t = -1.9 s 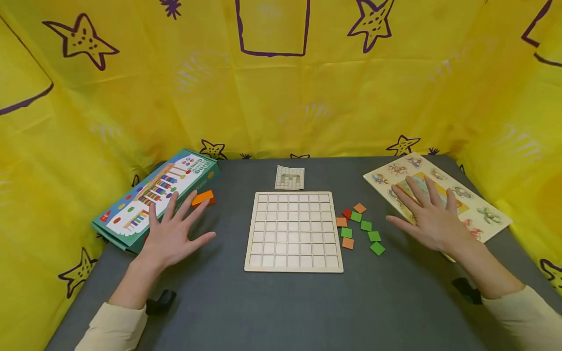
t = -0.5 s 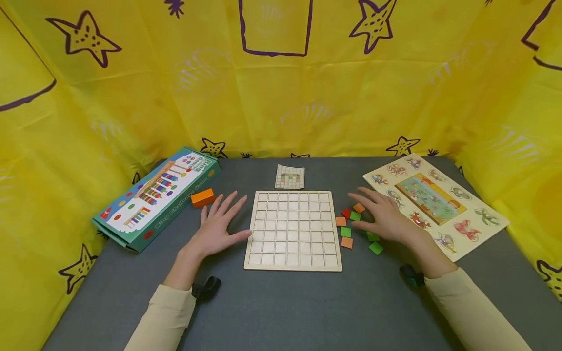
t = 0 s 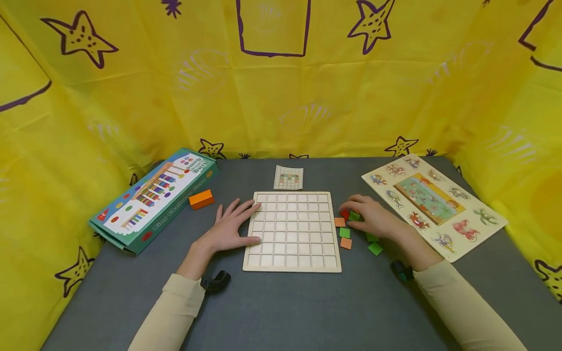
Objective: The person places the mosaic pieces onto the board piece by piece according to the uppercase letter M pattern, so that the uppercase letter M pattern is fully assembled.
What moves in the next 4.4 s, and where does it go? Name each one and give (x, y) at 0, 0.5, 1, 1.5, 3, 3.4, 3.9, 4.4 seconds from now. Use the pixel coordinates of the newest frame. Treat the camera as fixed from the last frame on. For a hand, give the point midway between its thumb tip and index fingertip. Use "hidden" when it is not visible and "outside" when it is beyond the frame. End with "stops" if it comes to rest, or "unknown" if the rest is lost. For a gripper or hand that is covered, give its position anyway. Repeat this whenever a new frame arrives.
red quarter-circle mosaic piece: (345, 214) (349, 212) (353, 210) (357, 209) (332, 209) (331, 209) (340, 201) (343, 200)
orange square mosaic piece: (339, 222) (339, 222) (343, 220) (351, 214) (346, 224) stops
right hand: (341, 220) (339, 222) (346, 224) (356, 217) (333, 214) (333, 213) (340, 204) (345, 203)

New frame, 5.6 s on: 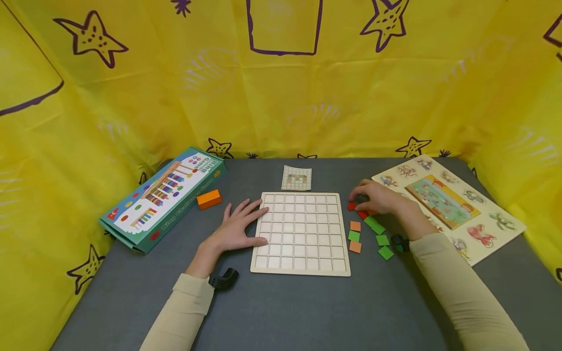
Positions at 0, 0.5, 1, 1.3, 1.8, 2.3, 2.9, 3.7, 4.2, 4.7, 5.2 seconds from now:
red quarter-circle mosaic piece: (351, 206) (351, 202) (342, 190) (325, 194) (299, 199) (284, 203) (280, 213) (278, 215) stops
right hand: (351, 206) (351, 205) (343, 195) (324, 199) (297, 204) (283, 206) (277, 216) (277, 218) (277, 218) (287, 207) (306, 204)

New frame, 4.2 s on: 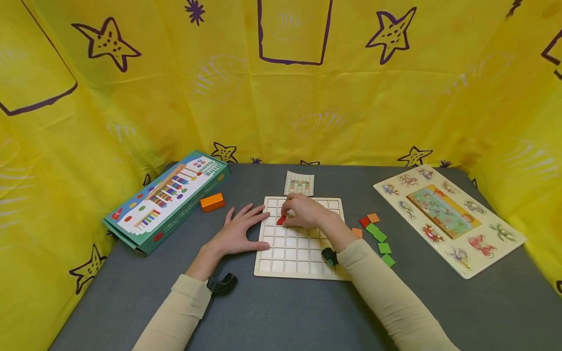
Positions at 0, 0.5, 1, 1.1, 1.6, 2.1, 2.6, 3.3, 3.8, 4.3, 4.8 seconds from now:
green square mosaic piece: (371, 229) (371, 229) (371, 229) (371, 229) (371, 229) (371, 229) (371, 229) (372, 228) (373, 226) (357, 217) (323, 213)
right hand: (280, 222) (290, 212) (310, 209) (314, 210) (335, 210) (354, 212) (364, 221) (372, 233) (373, 230) (355, 222) (319, 218)

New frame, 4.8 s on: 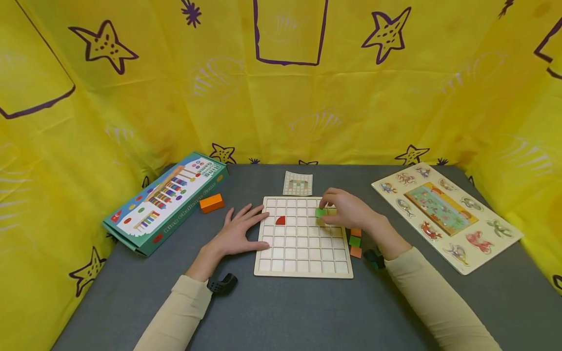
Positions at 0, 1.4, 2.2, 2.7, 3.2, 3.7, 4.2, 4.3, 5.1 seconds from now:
orange square mosaic piece: (356, 232) (356, 232) (356, 232) (356, 232) (356, 232) (356, 231) (345, 223) (342, 223) (308, 220)
green square mosaic piece: (321, 213) (291, 220) stops
right hand: (318, 217) (290, 221) (323, 211) (347, 223) (355, 232) (354, 235) (342, 226) (339, 226) (304, 222)

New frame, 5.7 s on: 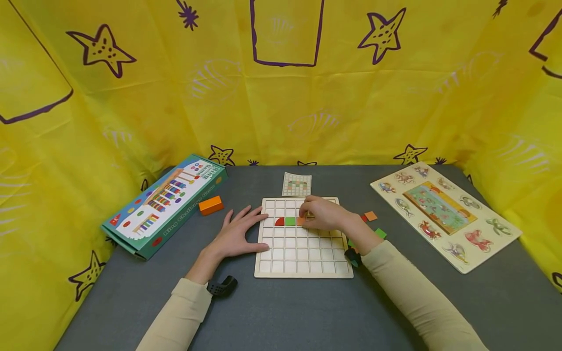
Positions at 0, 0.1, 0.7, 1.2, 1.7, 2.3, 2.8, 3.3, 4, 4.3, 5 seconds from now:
green square mosaic piece: (380, 233) (380, 233) (380, 233) (380, 233) (380, 233) (380, 233) (380, 233) (379, 232) (376, 228) (361, 220) (320, 221)
right hand: (298, 223) (299, 223) (315, 215) (338, 213) (357, 215) (369, 221) (376, 233) (377, 236) (374, 233) (360, 225) (317, 223)

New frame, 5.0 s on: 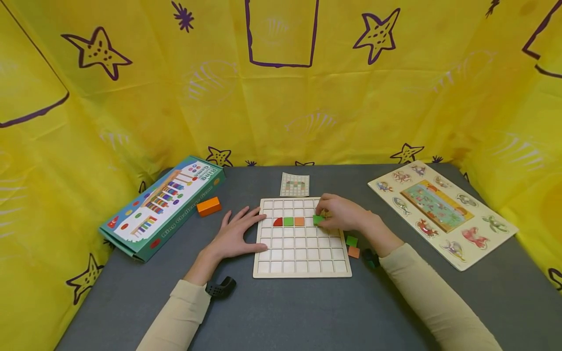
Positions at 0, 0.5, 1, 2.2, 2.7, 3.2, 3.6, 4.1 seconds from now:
right hand: (315, 223) (308, 223) (309, 222) (328, 217) (352, 215) (362, 223) (361, 223) (355, 219)

